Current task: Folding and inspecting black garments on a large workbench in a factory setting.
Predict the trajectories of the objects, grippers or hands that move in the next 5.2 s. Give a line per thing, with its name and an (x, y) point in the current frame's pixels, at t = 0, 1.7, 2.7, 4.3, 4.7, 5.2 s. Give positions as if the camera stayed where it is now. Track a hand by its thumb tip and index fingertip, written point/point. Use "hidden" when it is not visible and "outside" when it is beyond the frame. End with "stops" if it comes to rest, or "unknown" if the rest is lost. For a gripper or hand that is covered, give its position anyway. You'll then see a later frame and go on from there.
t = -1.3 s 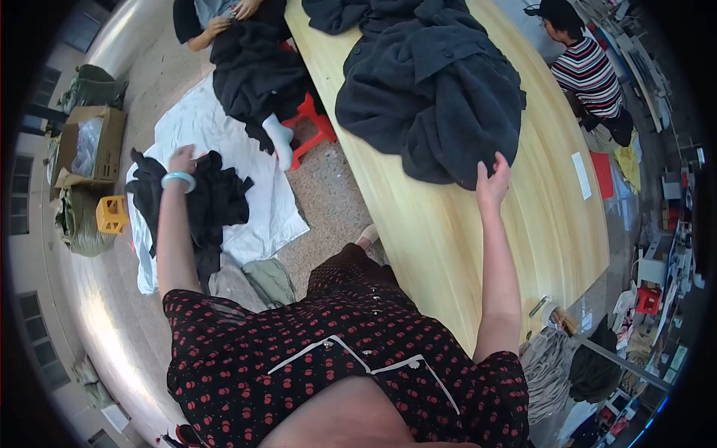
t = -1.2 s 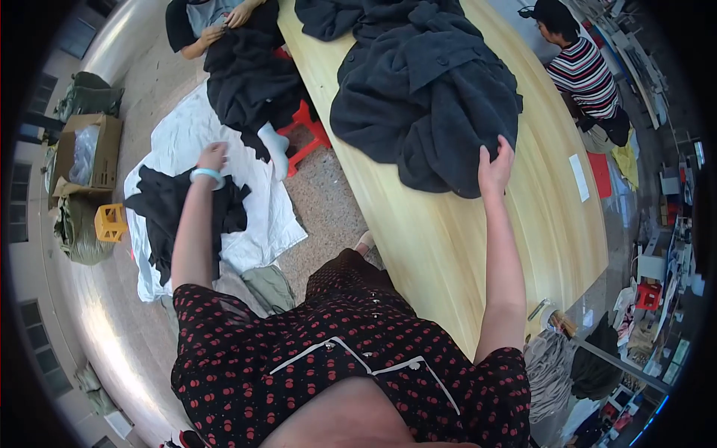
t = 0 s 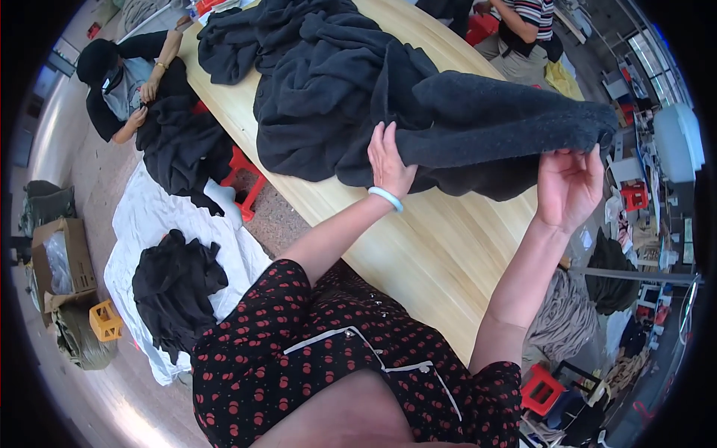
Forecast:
dark grey buttoned cardigan: (476, 132) (437, 199) (397, 212) (408, 233) (400, 235) (428, 233)
left hand: (407, 158)/(392, 125) (457, 93)/(467, 87) (277, 115)/(276, 104) (459, 238)/(445, 224) (450, 244)/(444, 229) (487, 232)/(479, 227)
right hand: (595, 157)/(596, 128) (456, 173)/(458, 154) (442, 306)/(451, 300) (451, 270)/(459, 257) (443, 278)/(447, 276) (469, 274)/(470, 273)

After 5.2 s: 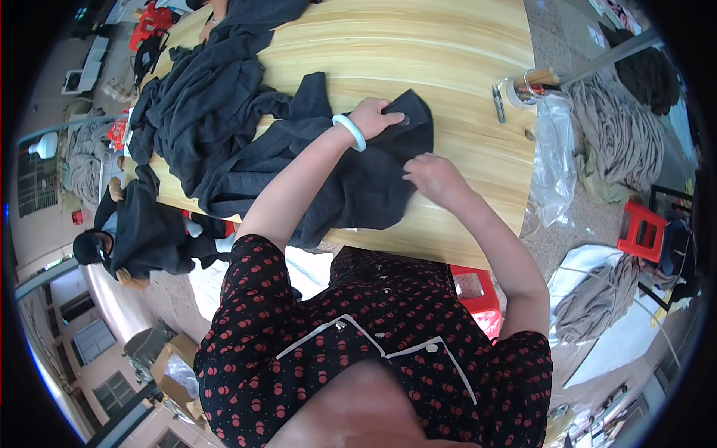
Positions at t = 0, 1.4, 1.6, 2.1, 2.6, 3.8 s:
dark grey buttoned cardigan: (330, 174) (293, 177) (287, 171) (291, 177) (296, 175) (319, 172)
left hand: (403, 118)/(398, 119) (423, 134)/(413, 135) (428, 148)/(412, 144) (422, 155)/(410, 152) (411, 154)/(405, 151) (316, 204)/(307, 199)
right hand: (413, 179)/(414, 176) (433, 144)/(429, 131) (432, 144)/(430, 135) (427, 152)/(431, 151) (431, 153)/(431, 147) (496, 114)/(483, 98)

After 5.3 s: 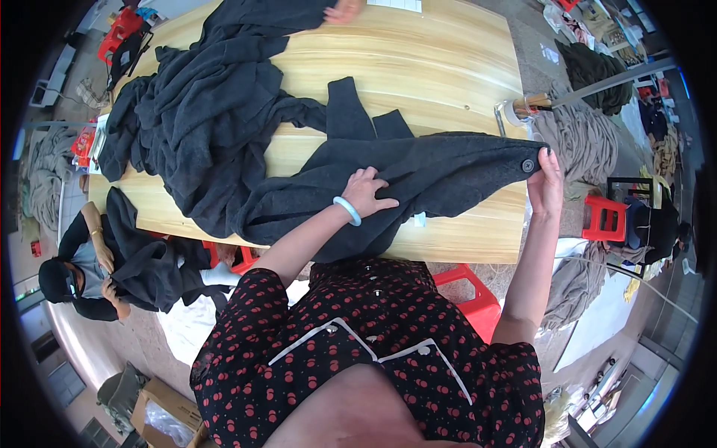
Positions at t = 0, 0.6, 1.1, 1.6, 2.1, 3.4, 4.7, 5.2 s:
dark grey buttoned cardigan: (387, 179) (388, 196) (375, 197) (377, 197) (370, 194) (369, 195) (363, 202) (366, 209)
left hand: (391, 199)/(383, 187) (319, 178)/(317, 162) (364, 173)/(353, 172) (418, 186)/(404, 174) (417, 186)/(404, 182) (414, 192)/(410, 185) (378, 184)/(366, 182) (371, 197)/(360, 189)
right hand: (545, 149)/(540, 141) (529, 176)/(527, 172) (434, 183)/(437, 172) (424, 202)/(426, 196) (423, 198)/(424, 193) (426, 191)/(424, 185) (399, 196)/(406, 190) (384, 208)/(384, 203)

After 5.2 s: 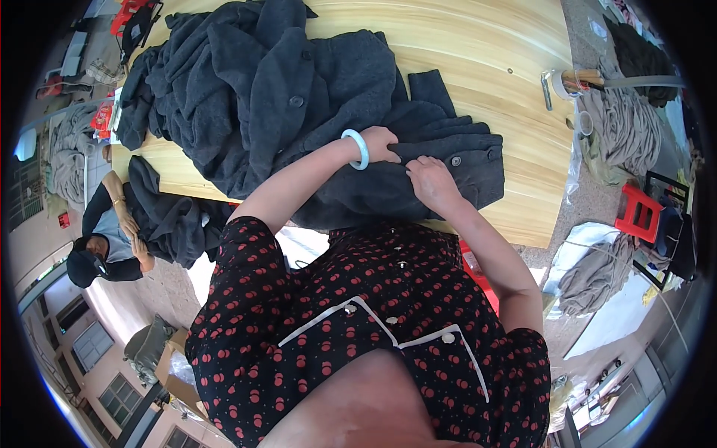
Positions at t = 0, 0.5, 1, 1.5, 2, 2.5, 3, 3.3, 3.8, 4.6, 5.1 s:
dark grey buttoned cardigan: (392, 174) (388, 177) (395, 177) (394, 181) (397, 182) (389, 179) (388, 181) (382, 180) (387, 177) (392, 180) (375, 184)
left hand: (398, 161)/(388, 151) (399, 153)/(393, 156) (399, 168)/(388, 160) (394, 166)/(391, 162) (402, 162)/(397, 164) (387, 154)/(381, 161) (383, 169)/(376, 167) (382, 160)/(381, 162) (386, 176)/(374, 174) (379, 172)/(379, 167) (351, 189)/(339, 188)
right hand: (412, 174)/(412, 169) (407, 166)/(409, 160) (406, 166)/(410, 160) (412, 167)/(410, 159) (465, 164)/(460, 148) (406, 183)/(404, 170) (397, 182)/(392, 177) (388, 172)/(387, 169) (391, 171)/(396, 168) (397, 171)/(395, 166) (400, 188)/(396, 173)

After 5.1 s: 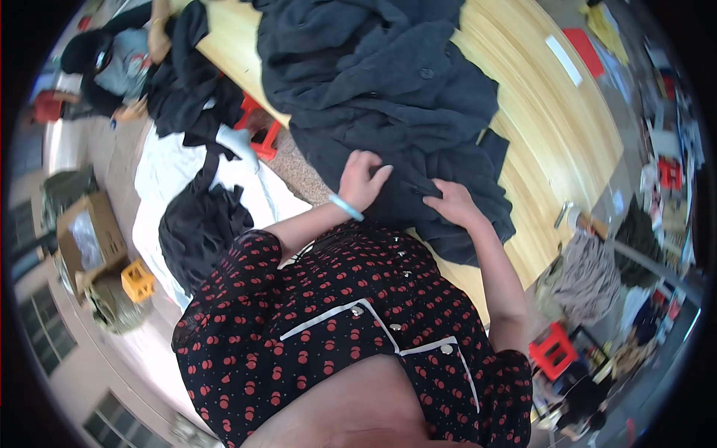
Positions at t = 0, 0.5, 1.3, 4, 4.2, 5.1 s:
dark grey buttoned cardigan: (409, 185) (364, 256) (139, 292) hidden hidden hidden
dark grey buttoned cardigan: (409, 73) (409, 73) (403, 117) (561, 161) (519, 139) (563, 226)
left hand: (387, 175)/(376, 167) (390, 260)/(394, 240) (123, 269)/(132, 268) unknown
right hand: (427, 203)/(429, 189) (420, 317)/(402, 296) (433, 167)/(432, 147) (647, 237)/(654, 232) (627, 218)/(633, 212) (603, 315)/(608, 312)

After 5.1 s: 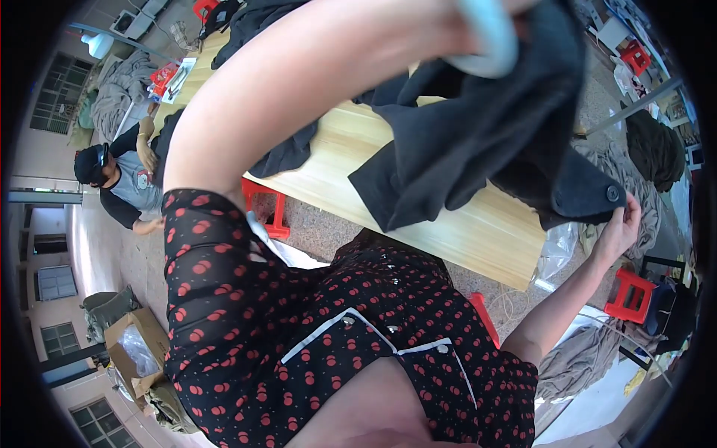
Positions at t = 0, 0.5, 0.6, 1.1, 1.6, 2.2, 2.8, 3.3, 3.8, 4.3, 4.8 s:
dark grey buttoned cardigan: (493, 129) (500, 115) (440, 112) (397, 158) (400, 157) (404, 154) (422, 138) (398, 136) stops
right hand: (620, 198)/(623, 191) (596, 162)/(601, 159) (541, 130)/(545, 122) (432, 260)/(435, 245) (449, 261)/(449, 256) (481, 199)/(479, 192) (510, 187)/(510, 175) (493, 154)/(490, 143) (496, 149)/(499, 136) (494, 156)/(496, 152) (493, 158)/(491, 156)

